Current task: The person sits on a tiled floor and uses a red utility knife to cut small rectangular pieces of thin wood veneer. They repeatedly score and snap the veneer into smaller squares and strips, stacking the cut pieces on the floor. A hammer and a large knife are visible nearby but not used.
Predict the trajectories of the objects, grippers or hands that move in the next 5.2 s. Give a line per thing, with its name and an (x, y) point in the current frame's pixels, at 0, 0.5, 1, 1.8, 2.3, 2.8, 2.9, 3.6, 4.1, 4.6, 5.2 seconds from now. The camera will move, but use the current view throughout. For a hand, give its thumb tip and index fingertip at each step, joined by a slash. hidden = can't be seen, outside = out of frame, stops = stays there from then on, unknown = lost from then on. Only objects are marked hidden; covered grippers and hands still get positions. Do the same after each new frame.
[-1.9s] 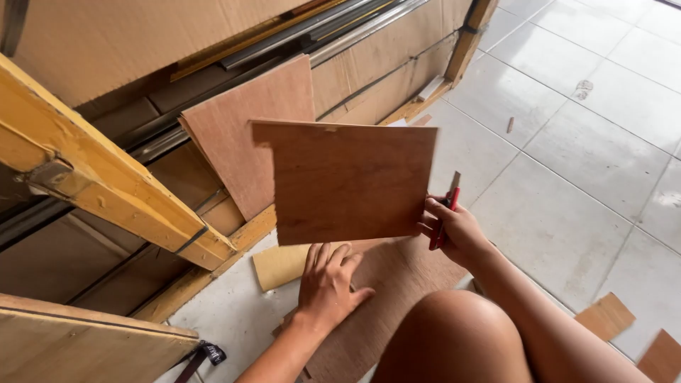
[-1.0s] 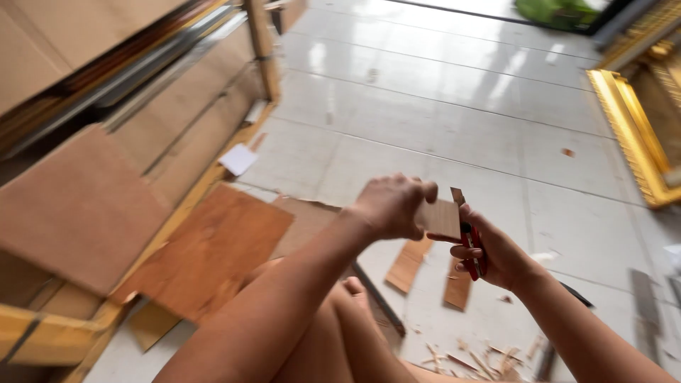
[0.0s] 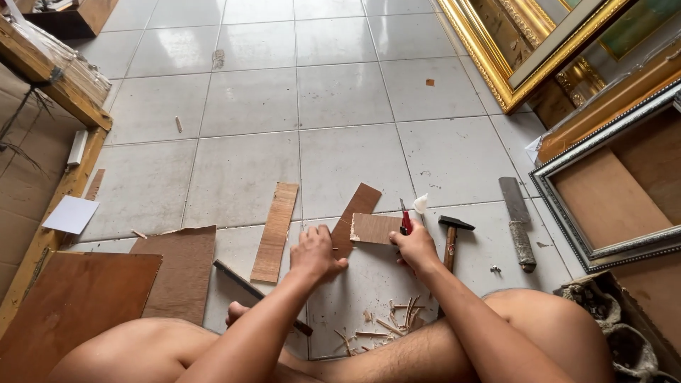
red utility knife: (405, 220) (403, 220) (403, 223) (396, 240) (359, 234) (358, 236) (361, 242) (395, 226) (390, 225) (386, 236) (383, 238)
small pale veneer rectangle: (377, 229) (357, 259) stops
dark brown veneer strip: (352, 218) (303, 212) (334, 239) (327, 247) (327, 247) (328, 248) (329, 248) (326, 248) (318, 260) (338, 245) (338, 247)
small brown veneer square: hidden hidden hidden hidden hidden hidden hidden hidden (370, 232) (381, 213) (381, 213)
left hand: (347, 264)/(325, 237) (276, 238)/(273, 216) (308, 263)/(313, 223) (340, 258)/(338, 242) (345, 252)/(337, 248) (347, 250)/(336, 247) (347, 250)/(336, 247) (344, 256)/(338, 230) (352, 246)/(344, 248) (353, 234)/(360, 218) (342, 257)/(340, 242)
right hand: (392, 234)/(399, 227) (388, 231)/(396, 219) (391, 232)/(394, 228) (383, 237)/(387, 246) (356, 241)/(368, 246) (355, 246)/(365, 251) (361, 251)/(371, 256) (378, 241)/(383, 231) (369, 232)/(379, 235) (376, 255)/(377, 233) (371, 242)/(378, 245)

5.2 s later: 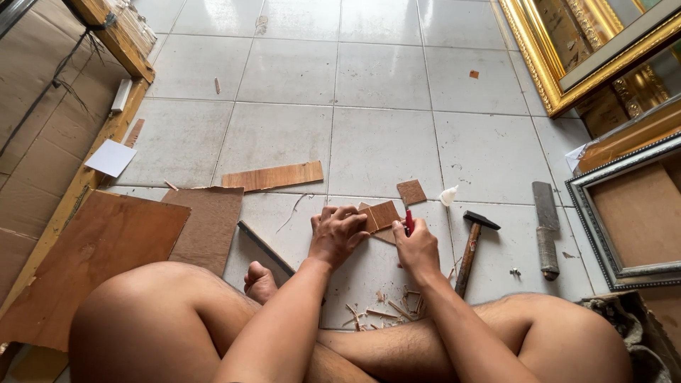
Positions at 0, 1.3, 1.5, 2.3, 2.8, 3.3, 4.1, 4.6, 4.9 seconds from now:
red utility knife: (409, 221) (396, 241) (420, 218) (414, 211) (440, 208) (385, 215) (383, 238) (392, 223) (397, 223)
dark brown veneer strip: (362, 223) (364, 218) (361, 225) (372, 207) (364, 220) (363, 229) (364, 227) (360, 219) (354, 190)
small brown veneer square: hidden hidden hidden (391, 207) (413, 184) stops
left hand: (364, 234)/(365, 219) (365, 230)/(361, 217) (365, 238)/(359, 210) (381, 219)/(375, 222) (371, 213)/(363, 204) (360, 249)/(360, 215) (365, 246)/(361, 215) (371, 253)/(366, 224) (330, 191)/(335, 189)
right hand: (397, 223)/(402, 227) (390, 246)/(394, 258) (405, 227)/(409, 227) (390, 210)/(402, 214) (419, 210)/(423, 211) (379, 220)/(388, 227) (382, 246)/(391, 252) (399, 236)/(392, 223) (386, 239)/(388, 228)

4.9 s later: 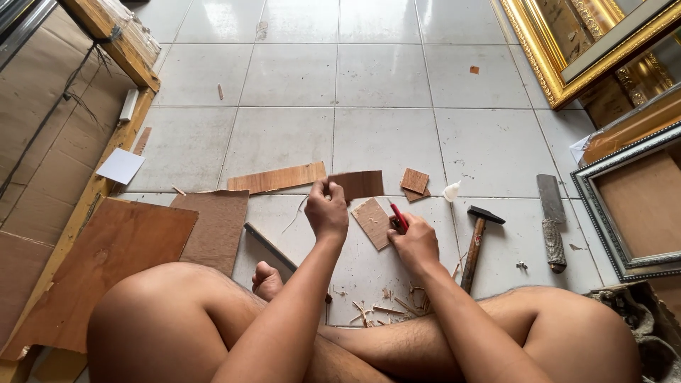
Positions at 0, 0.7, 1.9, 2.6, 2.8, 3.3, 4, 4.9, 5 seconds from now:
red utility knife: (399, 217) (401, 201) (386, 242) (410, 203) (416, 198) (440, 200) (397, 221) (499, 165) (527, 172)
dark brown veneer strip: (355, 185) (366, 215) (373, 216) (381, 216) (386, 210) (365, 211) (367, 221) (363, 211) (367, 212)
small white glue bottle: (451, 191) (451, 191) (451, 191) (451, 191) (451, 191) (451, 191) (451, 191) (487, 169) (510, 179)
left hand: (331, 187)/(336, 185) (363, 227)/(361, 218) (363, 226)/(357, 224) (377, 217)/(380, 216) (380, 209)/(381, 209) (362, 201)/(361, 199) (357, 230)/(348, 223) (372, 214)/(356, 214) (372, 215)/(357, 215)
right hand: (388, 233)/(390, 223) (389, 200)/(392, 212) (383, 251)/(394, 261) (397, 217)/(400, 210) (404, 213)/(406, 206) (427, 190)/(429, 192) (376, 251)/(391, 234) (474, 175)/(490, 170) (498, 185)/(511, 179)

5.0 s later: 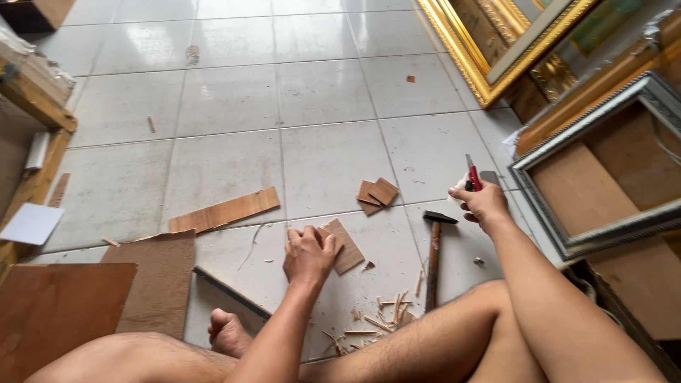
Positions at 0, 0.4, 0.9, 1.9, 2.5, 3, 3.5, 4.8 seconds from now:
red utility knife: (473, 178) (619, 254) (665, 304) (408, 216) (365, 234) (361, 233) (360, 233) (342, 234)
small white glue bottle: (460, 187) (589, 269) (640, 318) (611, 333) stops
left hand: (333, 240)/(318, 242) (382, 253)/(377, 239) (381, 262)/(379, 251) (313, 262)/(311, 245) (327, 257)/(327, 225) (313, 251)/(325, 239) (321, 259)/(322, 239) (327, 249)/(322, 248)
right hand: (450, 193)/(460, 186) (579, 266)/(595, 267) (630, 307)/(634, 309) (389, 234)/(394, 234) (350, 256)/(362, 250) (349, 256)/(356, 247) (349, 254)/(355, 246) (334, 244)/(348, 247)

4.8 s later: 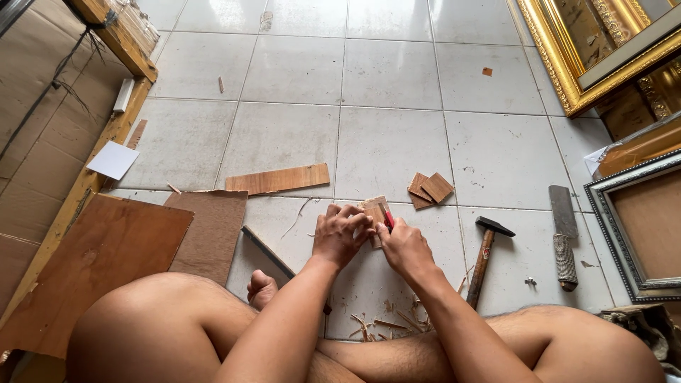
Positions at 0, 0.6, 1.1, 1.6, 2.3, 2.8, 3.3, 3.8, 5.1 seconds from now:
red utility knife: (387, 218) (389, 232) (408, 249) (405, 223) (414, 216) (417, 219) (407, 220) (416, 216) (422, 217)
small pale veneer rectangle: (378, 218) (378, 218) (378, 218) (378, 218) (378, 218) (349, 240) (317, 237) stops
dark brown veneer strip: (370, 215) (374, 217) (371, 222) (391, 226) (397, 221) (392, 222) (386, 223) (397, 228) (394, 215)
left hand: (369, 231)/(365, 228) (369, 228)/(361, 225) (371, 235)/(363, 214) (392, 228)/(401, 219) (394, 227)/(403, 221) (355, 232)/(353, 229) (385, 237)/(389, 227) (391, 226)/(398, 231) (398, 221)/(403, 213)
right hand: (378, 226)/(390, 233) (383, 243)/(391, 252) (405, 268)/(421, 279) (398, 234)/(402, 243) (402, 226)/(403, 222) (404, 229)/(405, 221) (392, 226)/(397, 229) (405, 228)/(406, 222) (397, 222)/(404, 219)

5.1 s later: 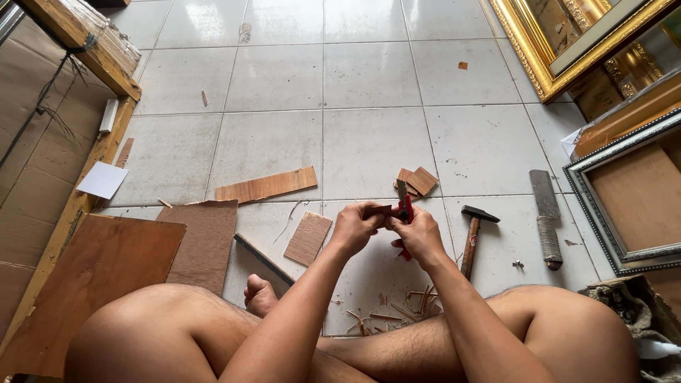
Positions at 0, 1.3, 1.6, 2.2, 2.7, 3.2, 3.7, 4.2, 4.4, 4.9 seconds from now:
red utility knife: (405, 212) (413, 218) (439, 204) (410, 216) (397, 208) (373, 215) (384, 238) (398, 226) (395, 229) (418, 213)
small pale veneer rectangle: (308, 238) (308, 238) (308, 238) (343, 229) (360, 224) (351, 222) (359, 222) (365, 249) (366, 238) (356, 229)
dark brown veneer strip: (380, 212) (384, 224) (346, 95) (296, 31) stops
small ragged veneer offcut: hidden hidden hidden hidden hidden hidden hidden hidden (386, 235) (384, 156)
left hand: (384, 217)/(387, 209) (366, 208)/(361, 212) (332, 198)/(334, 200) (349, 245)/(327, 212) (356, 239)/(350, 218) (358, 236)/(353, 220) (358, 235)/(348, 222) (370, 239)/(369, 231) (373, 239)/(373, 236) (351, 221)/(350, 217)
right hand: (381, 218)/(389, 215) (394, 219)/(396, 220) (431, 186)/(432, 181) (394, 211)/(396, 207) (391, 211)/(392, 225) (372, 222)/(384, 228) (385, 246)/(394, 254) (381, 238)/(386, 224) (384, 240)/(385, 240) (398, 201)/(403, 189)

